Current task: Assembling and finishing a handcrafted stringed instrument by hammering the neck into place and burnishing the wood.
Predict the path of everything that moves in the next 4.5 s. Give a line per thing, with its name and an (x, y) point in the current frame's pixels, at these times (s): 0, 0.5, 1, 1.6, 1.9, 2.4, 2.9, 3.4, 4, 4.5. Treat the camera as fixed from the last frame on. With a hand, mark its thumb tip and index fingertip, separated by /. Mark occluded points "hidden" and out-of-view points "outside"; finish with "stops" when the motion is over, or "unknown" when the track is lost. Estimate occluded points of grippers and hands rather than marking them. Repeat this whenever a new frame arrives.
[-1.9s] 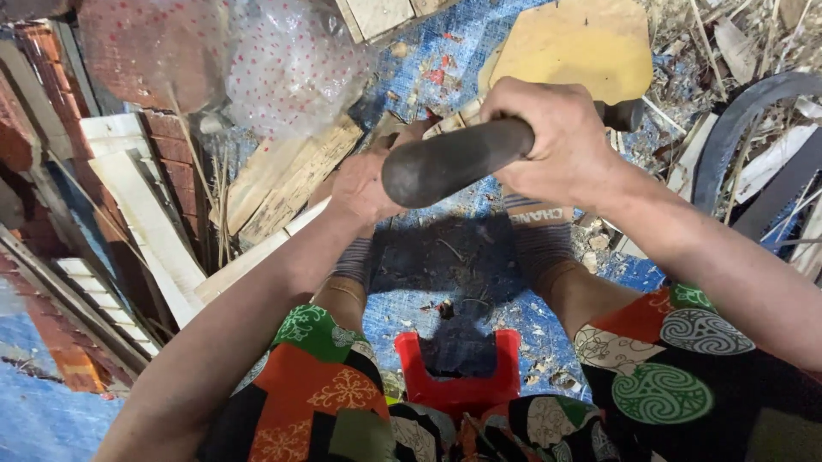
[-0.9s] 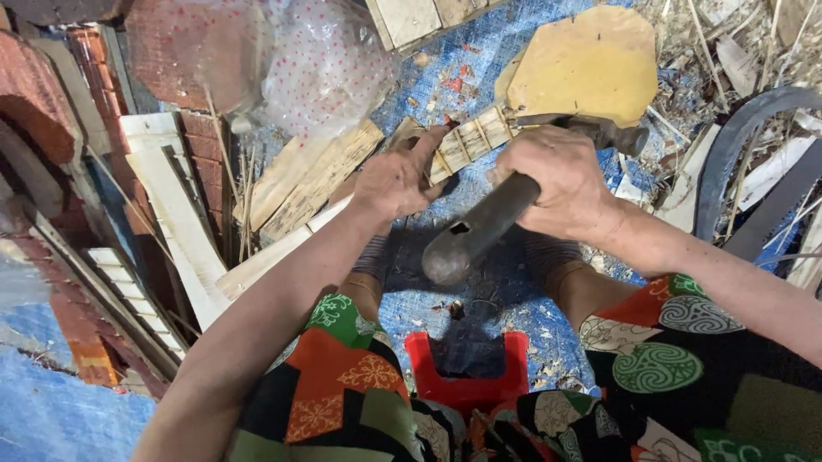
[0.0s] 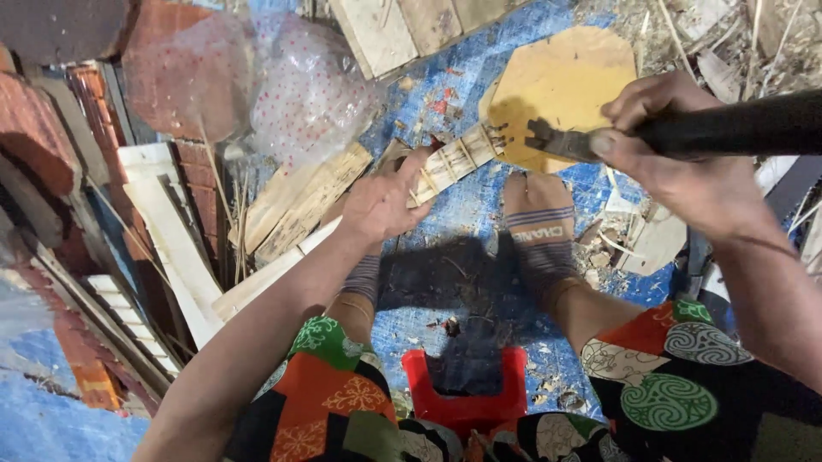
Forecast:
claw hammer with black handle: (674, 133) (701, 132) (687, 178) (632, 131) (587, 167) (552, 183) (544, 174) (538, 168) (563, 178) (541, 182)
right hand: (602, 148)/(628, 132) (702, 142)/(680, 99) (681, 143)/(674, 117) (597, 160)/(608, 164) (570, 199)/(578, 191) (522, 204)/(544, 200) (520, 197)/(541, 186) (521, 198)/(538, 189) (532, 195)/(549, 185) (532, 202)/(547, 196)

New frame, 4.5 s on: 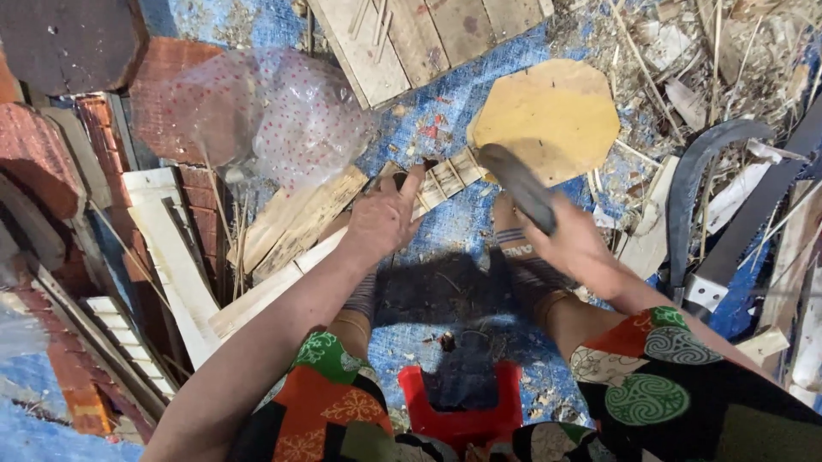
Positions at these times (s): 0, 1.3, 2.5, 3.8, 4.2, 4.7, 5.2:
claw hammer with black handle: (530, 199) (554, 198) (545, 195) (559, 183) (540, 194) (548, 206) (526, 193)
right hand: (523, 218)/(536, 212) (539, 222)/(552, 217) (521, 226)/(534, 216) (538, 224)/(551, 214) (521, 217)/(536, 212) (538, 226)/(528, 206) (523, 218)/(537, 201)

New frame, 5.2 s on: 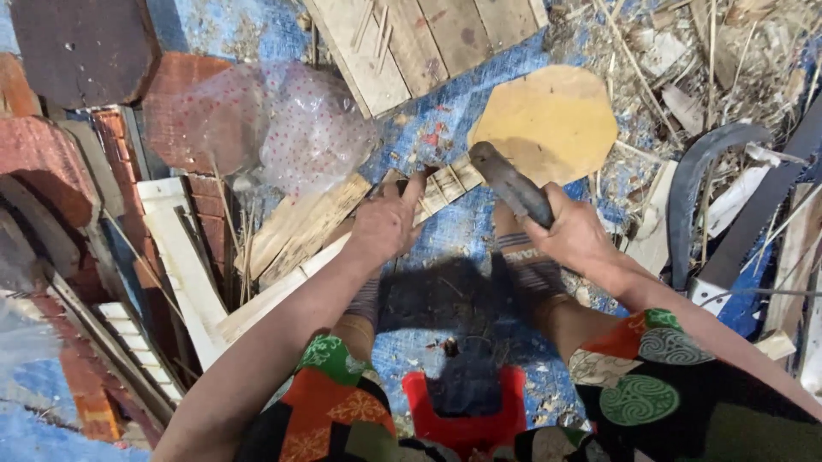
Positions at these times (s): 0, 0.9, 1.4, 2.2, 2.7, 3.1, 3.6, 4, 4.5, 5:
claw hammer with black handle: (527, 198) (537, 188) (546, 201) (549, 195) (532, 193) (554, 196) (543, 184) (539, 196) (550, 209) (551, 209)
right hand: (523, 222)/(538, 205) (526, 211)/(535, 200) (530, 220)/(542, 204) (531, 206)/(547, 202) (529, 220)/(538, 210) (536, 220)/(548, 214) (529, 214)/(546, 207) (524, 220)/(538, 216) (542, 228)/(557, 222) (546, 238)/(529, 208)

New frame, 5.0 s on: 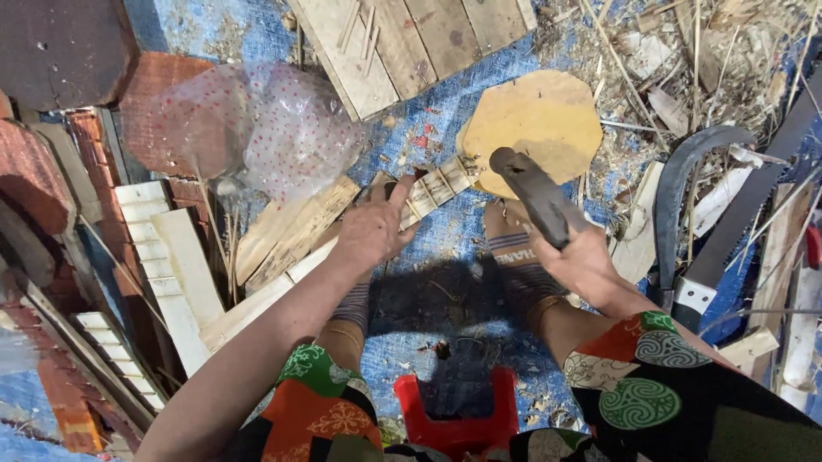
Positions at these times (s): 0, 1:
right hand: (538, 237)/(521, 207) (522, 222)/(535, 213)

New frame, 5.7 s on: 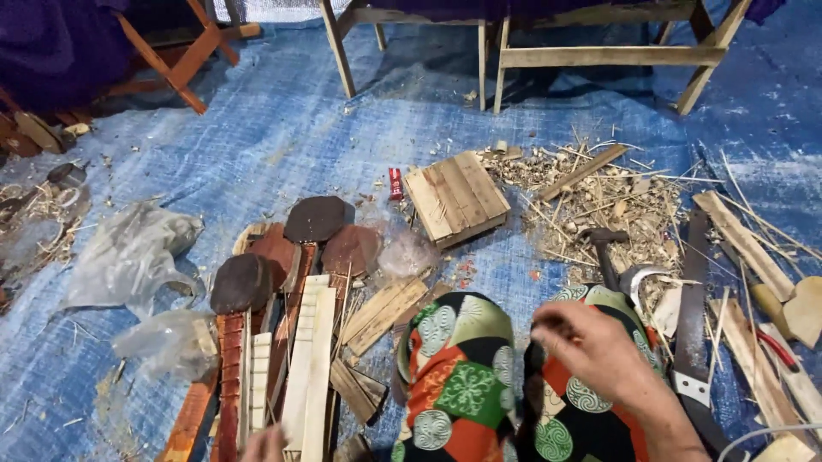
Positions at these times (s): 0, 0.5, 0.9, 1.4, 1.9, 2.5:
left hand: (278, 431)/(277, 431) (410, 356)/(435, 341) (281, 379)/(276, 371) (291, 336)/(282, 333) (262, 345)/(223, 352) (263, 364)/(234, 372)
right hand: (542, 338)/(536, 326) (529, 272)/(529, 264) (522, 270)/(517, 258) (554, 238)/(558, 224) (537, 140)/(530, 135) (489, 166)/(493, 162)

